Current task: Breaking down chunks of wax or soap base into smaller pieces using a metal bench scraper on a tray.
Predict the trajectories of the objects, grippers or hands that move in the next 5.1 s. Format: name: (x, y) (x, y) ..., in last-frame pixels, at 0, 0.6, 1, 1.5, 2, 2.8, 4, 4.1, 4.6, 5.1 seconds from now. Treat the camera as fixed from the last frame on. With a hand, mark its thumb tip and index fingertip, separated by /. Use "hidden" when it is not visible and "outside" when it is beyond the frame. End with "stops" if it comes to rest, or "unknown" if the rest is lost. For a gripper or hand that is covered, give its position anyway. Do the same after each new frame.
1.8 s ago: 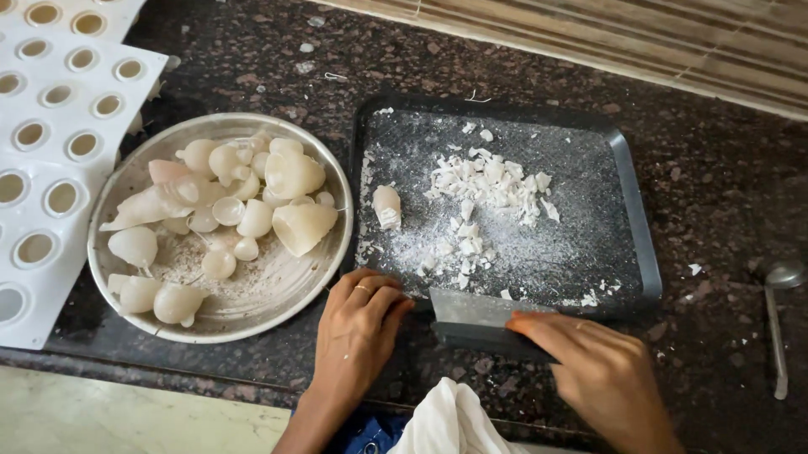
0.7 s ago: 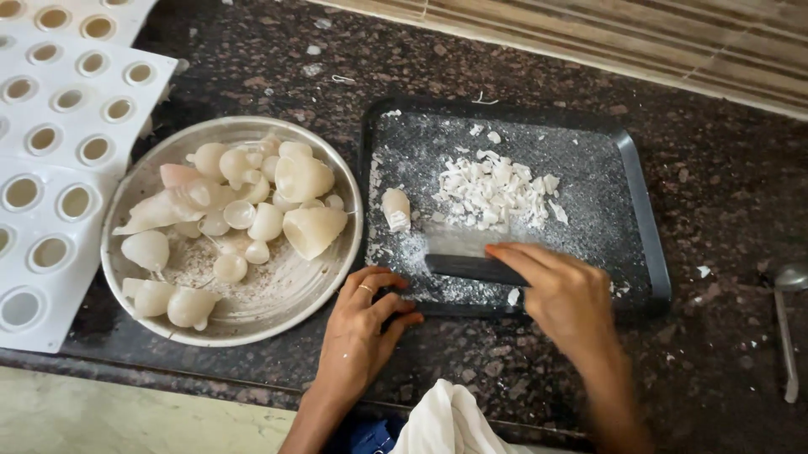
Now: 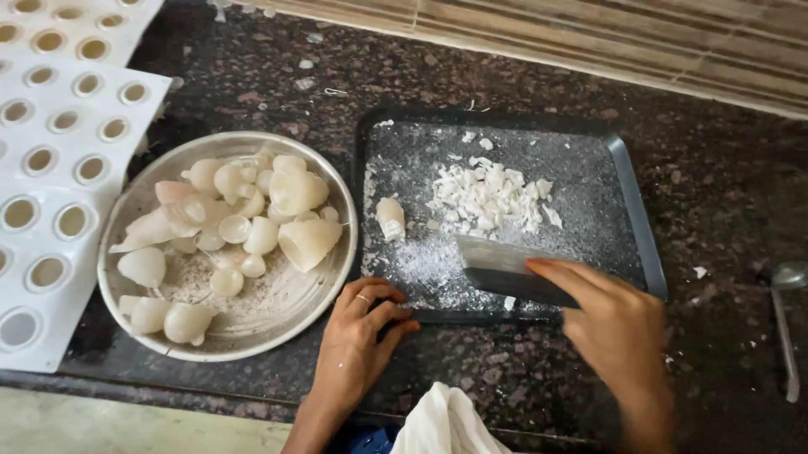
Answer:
metal bench scraper with black handle: (511, 270) (540, 283) (541, 268) (474, 225) (663, 165) (562, 188) (459, 222) (448, 220) (658, 185) (469, 220)
small whitish wax chunk: (390, 218) (398, 224) (429, 256) (440, 276) stops
left hand: (410, 327)/(403, 314) (384, 220)/(407, 202) (440, 270)/(423, 246) (449, 295)/(431, 264) (446, 294)/(430, 264) (452, 291)/(435, 262) (447, 292)/(432, 264) (443, 289)/(430, 262) (453, 291)/(439, 264) (450, 291)/(432, 267)
right hand: (581, 299)/(534, 270) (564, 302)/(560, 272) (554, 296)/(558, 254) (480, 259)/(511, 193) (552, 229)/(619, 167) (527, 240)/(580, 204) (471, 264)/(498, 213) (465, 273)/(482, 231) (636, 238)/(714, 216) (478, 262)/(501, 237)

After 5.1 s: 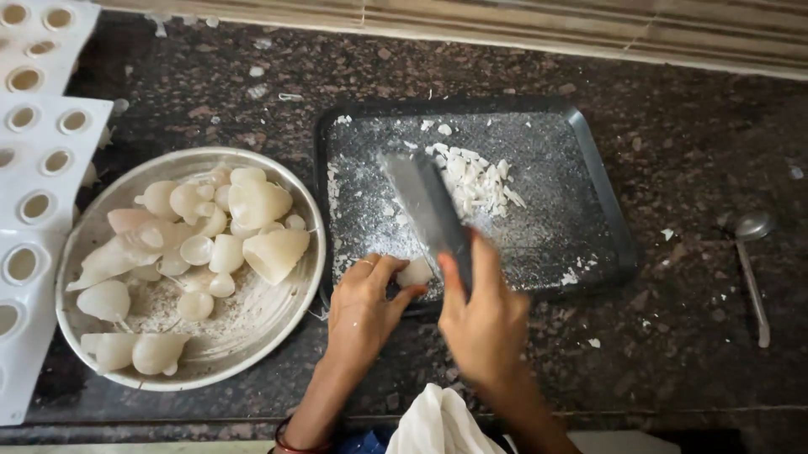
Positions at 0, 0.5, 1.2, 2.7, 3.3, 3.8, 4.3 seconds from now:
metal bench scraper with black handle: (428, 217) (527, 173) (373, 272) (424, 211) (460, 189) (436, 202) (367, 242)
left hand: (421, 288)/(401, 266) (413, 286)/(397, 263) (397, 298)/(397, 277) (413, 291)/(401, 267) (411, 289)/(399, 266) (416, 284)/(402, 262) (404, 290)/(396, 282)
right hand: (441, 258)/(461, 231) (536, 226)/(570, 219) (428, 302)/(402, 266) (437, 254)/(467, 208) (513, 251)/(622, 253) (450, 244)/(489, 188) (421, 273)/(411, 250)

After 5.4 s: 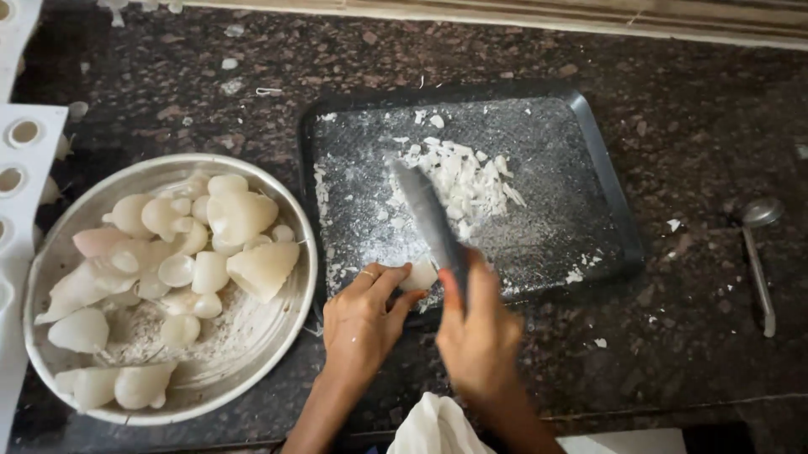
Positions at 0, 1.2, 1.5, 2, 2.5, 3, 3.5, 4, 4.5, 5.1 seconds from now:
metal bench scraper with black handle: (428, 224) (385, 255) (544, 189) (436, 232) (506, 203) (438, 217) (384, 259) (649, 149) (373, 202) (557, 216)
small whitish wax chunk: (419, 275) (428, 278) (430, 279) (425, 279) (424, 280) (421, 277) (422, 278) (422, 278) (408, 280) (395, 268)
left hand: (420, 293)/(406, 270) (409, 301)/(403, 291) (426, 298)/(413, 273) (422, 295)/(413, 273) (421, 297)/(410, 272) (420, 296)/(409, 273) (399, 307)/(390, 296) (419, 296)/(407, 273) (406, 299)/(406, 273) (387, 280)/(381, 252)
right hand: (446, 275)/(468, 247) (436, 297)/(410, 267) (537, 243)/(579, 212) (456, 273)/(464, 244) (509, 255)/(535, 248) (451, 267)/(470, 239) (436, 300)/(426, 278) (608, 222)/(747, 202) (423, 271)/(397, 194) (597, 259)/(646, 197)

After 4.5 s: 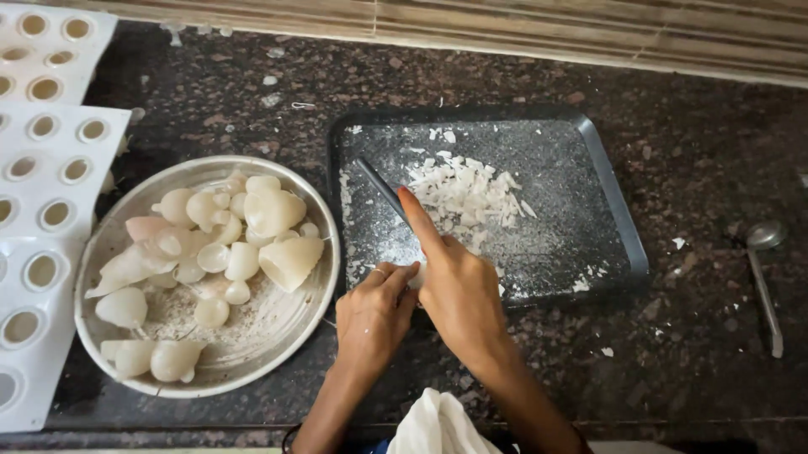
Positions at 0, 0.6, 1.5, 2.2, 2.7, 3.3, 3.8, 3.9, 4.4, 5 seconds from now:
metal bench scraper with black handle: (389, 199) (552, 212) (509, 274) (503, 240) (477, 232) (448, 247) (448, 243) (447, 231) (443, 243) (483, 247)
small whitish wax chunk: (418, 274) (408, 259) (399, 260) (424, 275) stops
left hand: (415, 292)/(416, 268) (398, 272)/(394, 246) (390, 281)/(388, 245) (418, 293)/(418, 253) (386, 275)/(385, 244) (405, 190)/(383, 139) (484, 266)/(408, 262) (479, 256)/(415, 247) (446, 217)/(418, 231) (379, 278)/(378, 250)
right hand: (432, 264)/(411, 191) (589, 250)/(630, 192) (587, 294)/(543, 266) (531, 271)/(551, 236) (511, 263)/(544, 210) (476, 278)/(485, 249) (462, 268)/(456, 257) (457, 267)/(463, 262) (447, 253)/(460, 256) (510, 268)/(528, 253)

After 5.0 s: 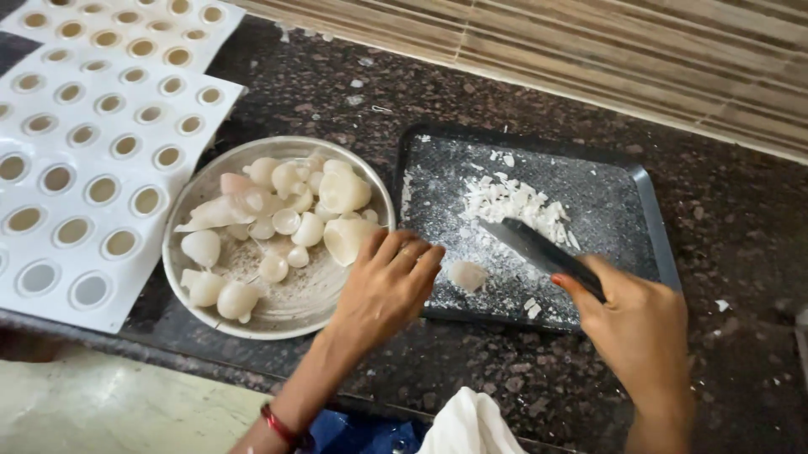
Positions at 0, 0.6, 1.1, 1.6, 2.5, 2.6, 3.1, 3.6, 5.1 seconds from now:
metal bench scraper with black handle: (537, 252) (548, 309) (556, 310) (618, 290) (618, 290) (618, 290) (600, 285) (623, 307) (651, 231)
small whitish wax chunk: (466, 275) (466, 275) (466, 275) (466, 275) (466, 275) (466, 275) (472, 275) (476, 265) (487, 274)
left hand: (431, 268)/(435, 242) (465, 163)/(465, 161) (503, 161)/(499, 151) (559, 180)/(547, 162) (496, 202)/(501, 191) (480, 227)/(483, 220) (463, 289)/(472, 256) (480, 282)/(479, 250) (486, 291)/(483, 259)
right hand: (556, 279)/(576, 269) (560, 350)/(554, 298) (545, 354)/(541, 297) (494, 280)/(478, 244) (544, 405)/(551, 326) (540, 402)/(552, 326) (568, 361)/(567, 309) (627, 368)/(596, 339) (653, 319)/(639, 269)

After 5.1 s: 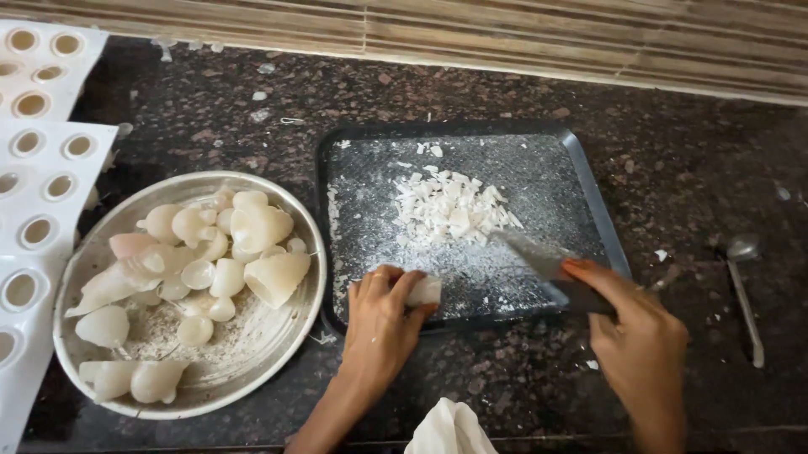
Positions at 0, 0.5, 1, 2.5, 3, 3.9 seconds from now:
metal bench scraper with black handle: (552, 270) (631, 262) (537, 235) (511, 226) (589, 218) (602, 208)
small whitish wax chunk: (424, 291) (465, 262) (465, 262) (465, 262) (505, 242) (531, 223)
left hand: (429, 306)/(420, 273) (453, 285)/(458, 236) (416, 273)/(421, 243) (425, 274)/(429, 257) stops
right hand: (595, 307)/(574, 260) (583, 268)/(616, 251) (509, 245)/(527, 221) (502, 241)/(532, 229) (585, 232)/(612, 225) (628, 217)/(677, 218)

